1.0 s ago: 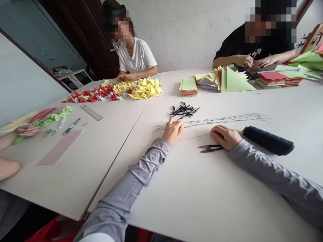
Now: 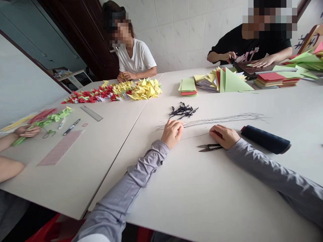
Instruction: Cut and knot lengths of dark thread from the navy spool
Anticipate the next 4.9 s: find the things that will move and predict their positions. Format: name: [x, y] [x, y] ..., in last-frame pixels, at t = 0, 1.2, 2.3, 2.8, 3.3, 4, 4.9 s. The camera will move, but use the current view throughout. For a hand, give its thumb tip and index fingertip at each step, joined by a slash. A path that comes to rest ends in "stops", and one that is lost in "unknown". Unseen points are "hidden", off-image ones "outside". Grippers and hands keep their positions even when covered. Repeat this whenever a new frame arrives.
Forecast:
left hand: [183, 128]/[184, 132] [171, 122]/[171, 122] [173, 124]/[172, 125] [172, 115]/[171, 116] [171, 116]/[171, 117] [180, 115]/[179, 114] [179, 120]/[178, 119]
right hand: [211, 132]/[211, 135] [195, 133]/[191, 127] [187, 138]/[181, 129] [187, 138]/[182, 129] [189, 139]/[181, 130] [186, 119]/[183, 109] unknown

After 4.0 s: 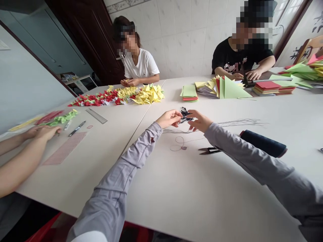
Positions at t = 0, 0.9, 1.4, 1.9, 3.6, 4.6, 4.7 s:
left hand: [182, 118]/[181, 117] [181, 123]/[180, 122] [181, 123]/[181, 122] [165, 120]/[169, 120] [165, 120]/[170, 120] [161, 122]/[161, 122] [162, 124]/[162, 123]

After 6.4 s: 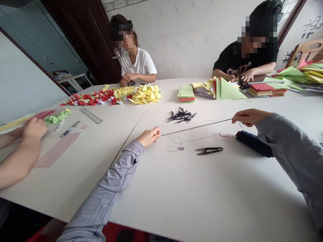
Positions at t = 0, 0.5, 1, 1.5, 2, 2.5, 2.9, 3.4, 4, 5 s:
bundle of dark thread lengths: [198, 126] [198, 130] [207, 113] [193, 108] [189, 114] [179, 114] [176, 121] [192, 130] [192, 130] [196, 121]
left hand: [159, 136]/[159, 137] [174, 113]/[175, 114] [200, 113]/[199, 121] [190, 93]/[190, 99] [182, 92]/[185, 97] [160, 84]/[165, 88] [172, 85]/[176, 90] [200, 120]/[204, 121] [203, 121]/[202, 121] [204, 119]/[197, 122]
right hand: [230, 120]/[232, 124] [229, 114]/[228, 120] [222, 110]/[224, 115] [203, 126]/[202, 131] [198, 131]/[198, 135] [198, 133]/[196, 137] [207, 133]/[199, 132] [203, 120]/[203, 121] [203, 121]/[204, 123] [209, 115]/[209, 118]

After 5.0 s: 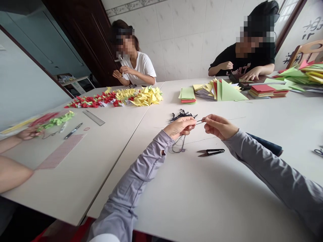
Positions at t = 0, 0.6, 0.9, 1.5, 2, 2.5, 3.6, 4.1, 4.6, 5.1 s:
bundle of dark thread lengths: [194, 124] [197, 124] [192, 130] [189, 133] [198, 127] [198, 122] [195, 129] [194, 131] [193, 127] [195, 128]
left hand: [200, 122]/[194, 125] [184, 127]/[180, 128] [175, 134]/[172, 133] [166, 132]/[162, 130] [196, 124]/[199, 129] [194, 119]/[191, 124] [192, 111]/[192, 116] [197, 116]/[198, 115] [196, 124]/[199, 123] [199, 126]/[195, 126]
right hand: [205, 118]/[206, 121] [217, 113]/[223, 116] [210, 122]/[217, 123] [207, 121]/[214, 123] [207, 116]/[211, 120] [208, 116]/[213, 119] [195, 130]/[196, 135] [193, 132]/[195, 135] [200, 127]/[199, 126] [198, 125]/[199, 127]

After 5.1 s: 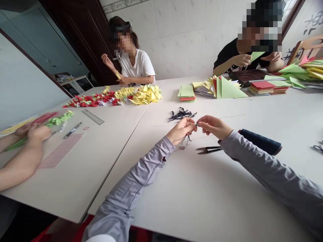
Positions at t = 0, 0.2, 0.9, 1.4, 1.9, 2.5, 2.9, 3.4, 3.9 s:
bundle of dark thread lengths: [194, 126] [195, 126] [198, 128] [198, 128] [196, 128] [198, 127] [196, 128] [200, 129] [201, 129]
left hand: [199, 124]/[195, 124] [200, 125]/[197, 125] [199, 128]/[195, 132] [198, 129]/[196, 133] [198, 126]/[199, 128] [201, 128]/[198, 128] [199, 128]/[195, 130] [203, 131]/[200, 134] [203, 131]/[200, 133]
right hand: [198, 122]/[199, 124] [199, 123]/[202, 126] [201, 122]/[204, 123] [203, 126]/[203, 128] [199, 133]/[199, 137] [200, 130]/[201, 134] [199, 131]/[200, 135] [202, 129]/[202, 131] [199, 128]/[200, 129]

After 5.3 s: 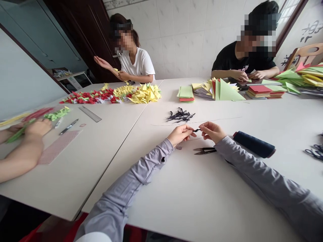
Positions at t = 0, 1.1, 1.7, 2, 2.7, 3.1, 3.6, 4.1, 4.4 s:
navy thread spool: [254, 145] [254, 145] [254, 145] [254, 145] [254, 145] [237, 139] [227, 135] [237, 145] [240, 150]
left hand: [196, 130]/[194, 131] [165, 129]/[163, 121] [160, 133]/[160, 126] [159, 136]/[160, 128] [179, 148]/[177, 147] [184, 145]/[183, 140] [214, 133]/[213, 138] [196, 122]/[194, 126] [175, 118]/[173, 120]
right hand: [198, 126]/[201, 128] [209, 127]/[207, 125] [217, 124]/[213, 118] [222, 128]/[219, 127] [226, 136]/[222, 130] [231, 139]/[229, 128] [213, 128]/[208, 122] [223, 134]/[219, 124] [228, 139]/[224, 133]

